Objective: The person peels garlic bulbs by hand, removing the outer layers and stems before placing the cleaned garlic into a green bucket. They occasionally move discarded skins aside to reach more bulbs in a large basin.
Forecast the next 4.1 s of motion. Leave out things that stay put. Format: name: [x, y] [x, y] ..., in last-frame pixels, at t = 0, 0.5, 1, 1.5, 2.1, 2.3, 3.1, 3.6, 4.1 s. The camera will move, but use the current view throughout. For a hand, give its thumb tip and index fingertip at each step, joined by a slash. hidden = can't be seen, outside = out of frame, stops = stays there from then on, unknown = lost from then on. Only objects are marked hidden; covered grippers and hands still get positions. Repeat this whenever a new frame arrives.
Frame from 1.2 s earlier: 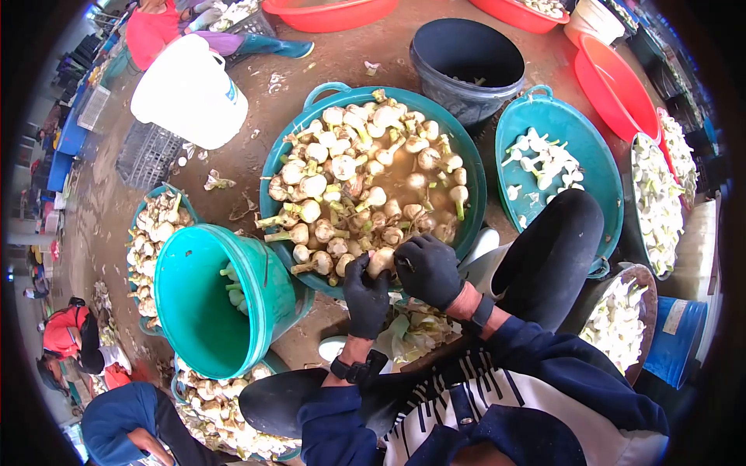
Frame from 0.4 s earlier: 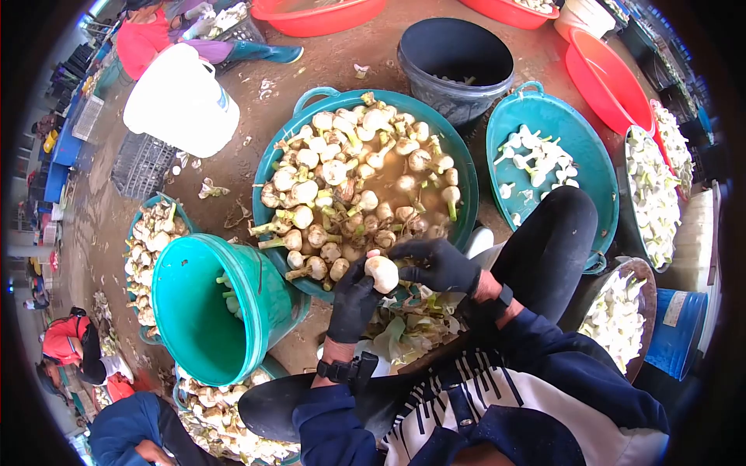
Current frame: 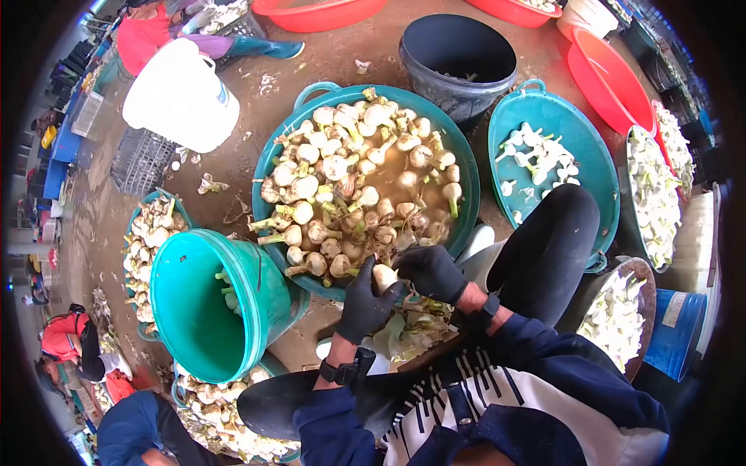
white garlic bulb with green stem: [385, 277] [407, 261] [378, 217] [400, 201] hidden hidden hidden hidden hidden
small knife: hidden [376, 259] [397, 263] [414, 267] [414, 277] [412, 272] hidden hidden [478, 282]
left hand: [399, 288]/[375, 253] [370, 276]/[377, 256] [393, 283]/[390, 283] [411, 297]/[406, 297] [417, 302]/[413, 296] [415, 300]/[411, 296] [389, 284]/[382, 265] [509, 382]/[527, 336] [500, 347]/[508, 296]
right hand: [403, 274]/[397, 266] [408, 266]/[404, 266] [400, 283]/[400, 272] [401, 210]/[409, 200] [359, 226]/[345, 214] [354, 228]/[333, 215] [381, 243]/[367, 221] [393, 245]/[389, 228] [399, 248]/[399, 235]

